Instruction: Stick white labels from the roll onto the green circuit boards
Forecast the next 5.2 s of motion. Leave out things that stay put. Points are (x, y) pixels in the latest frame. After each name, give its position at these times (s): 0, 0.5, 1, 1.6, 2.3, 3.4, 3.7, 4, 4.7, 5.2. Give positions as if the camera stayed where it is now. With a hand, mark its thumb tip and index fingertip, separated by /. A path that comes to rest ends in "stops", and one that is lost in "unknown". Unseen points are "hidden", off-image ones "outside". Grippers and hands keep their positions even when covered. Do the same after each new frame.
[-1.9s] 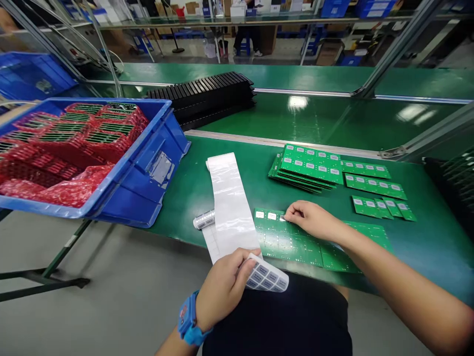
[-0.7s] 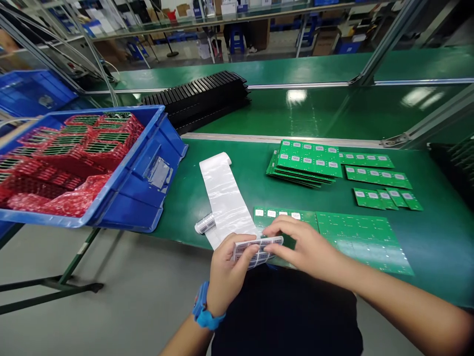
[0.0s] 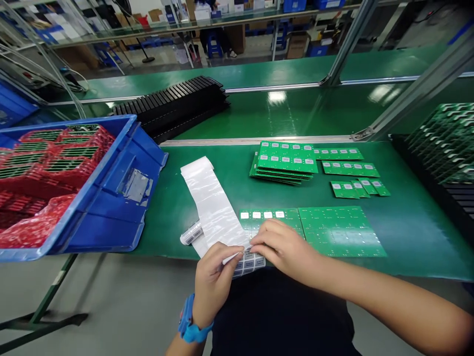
white label roll strip: (222, 225) (225, 226) (221, 230) (220, 228) (222, 226) (223, 221) (222, 220) (220, 218) (211, 223) (210, 223)
left hand: (240, 254)/(245, 249) (248, 258)/(250, 260) (253, 259)/(257, 259) (251, 254)/(256, 250) (241, 250)/(239, 271) (237, 244)/(239, 241) (238, 244)/(239, 232) (246, 250)/(236, 227) (234, 245)/(238, 239) (235, 237)/(238, 243)
right hand: (255, 248)/(252, 246) (290, 211)/(292, 217) (298, 210)/(297, 209) (308, 210)/(299, 206) (249, 252)/(247, 254) (330, 210)/(326, 200) (339, 210)/(324, 201) (333, 213)/(322, 205) (250, 247)/(249, 252) (251, 244)/(243, 244)

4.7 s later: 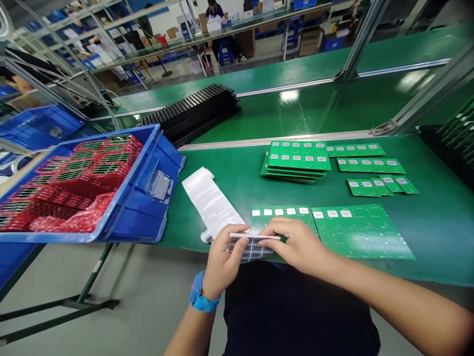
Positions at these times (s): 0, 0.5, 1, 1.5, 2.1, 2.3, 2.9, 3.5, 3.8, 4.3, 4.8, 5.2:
white label roll strip: (224, 218) (224, 217) (228, 215) (230, 214) (232, 212) (234, 210) (236, 215) (235, 211) (235, 210) (237, 207) (234, 209) (230, 214)
left hand: (246, 238)/(249, 233) (247, 231)/(249, 237) (244, 230)/(246, 234) (245, 231)/(247, 232) (245, 229)/(248, 228) (246, 228)/(253, 223) (265, 232)/(264, 235) (254, 228)/(247, 234) (255, 228)/(248, 232) (250, 227)/(242, 214) (260, 232)/(255, 222) (254, 235)/(257, 233)
right hand: (261, 240)/(259, 245) (262, 237)/(254, 237) (314, 215)/(315, 220) (364, 211)/(370, 215) (384, 207)/(371, 200) (379, 207)/(368, 202) (275, 232)/(274, 231) (404, 231)/(416, 239) (398, 233)/(408, 240) (391, 232)/(380, 229) (376, 232)/(370, 232) (264, 238)/(265, 240)

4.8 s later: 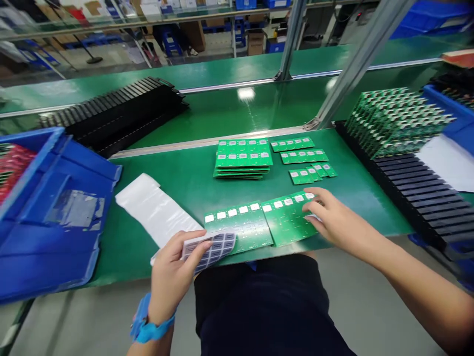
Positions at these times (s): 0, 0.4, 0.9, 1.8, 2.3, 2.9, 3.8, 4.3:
left hand: (208, 241)/(202, 232) (199, 247)/(203, 244) (197, 243)/(199, 248) (184, 239)/(191, 241) (190, 241)/(203, 235) (211, 246)/(214, 244) (181, 241)/(171, 224) (189, 248)/(174, 232)
right hand: (308, 217)/(304, 217) (209, 249)/(211, 250) (212, 244)/(212, 247) (303, 218)/(308, 223) (295, 219)/(285, 216) (267, 229)/(264, 230) (277, 227)/(284, 233) (260, 224)/(252, 221)

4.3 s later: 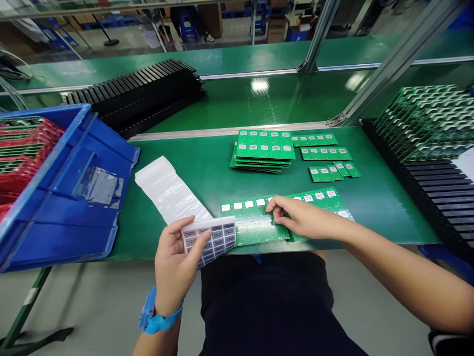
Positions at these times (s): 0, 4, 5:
right hand: (279, 218)/(270, 214) (217, 253)/(214, 236) unknown

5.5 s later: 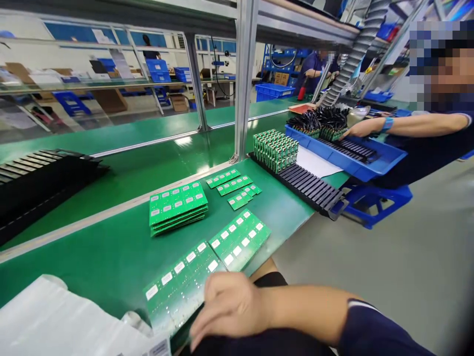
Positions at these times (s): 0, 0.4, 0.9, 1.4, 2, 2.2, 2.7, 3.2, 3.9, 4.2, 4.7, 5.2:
right hand: (190, 340)/(194, 332) (246, 232)/(248, 236) (205, 267)/(213, 272) (196, 277)/(202, 283) (197, 275)/(185, 263) (191, 283)/(173, 283) (188, 288)/(175, 290) (187, 299)/(169, 297) (169, 303)/(178, 308) (175, 301)/(181, 307) (160, 307)/(151, 304) (158, 326)/(152, 334)

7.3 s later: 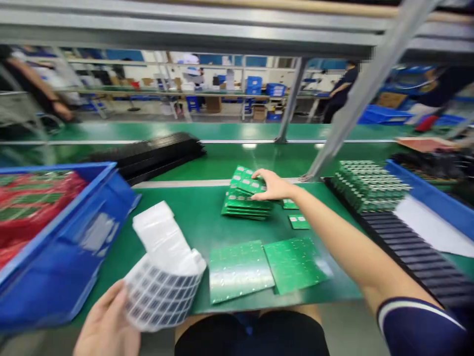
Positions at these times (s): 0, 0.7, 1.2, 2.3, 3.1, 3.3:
white label roll strip: (170, 265) (165, 270) (163, 272) (159, 290) (164, 286) (165, 282)
green circuit board panel: (250, 184) (241, 199) stops
left hand: (128, 286)/(129, 280) (185, 278)/(183, 272) (181, 282)/(183, 285) (209, 336)/(208, 331) (193, 301)/(209, 295) (188, 291)/(196, 306)
right hand: (250, 200)/(249, 180) (200, 267)/(196, 250) (193, 283)/(188, 271) (210, 258)/(215, 262) (222, 256)/(216, 253) (207, 276)/(202, 273)

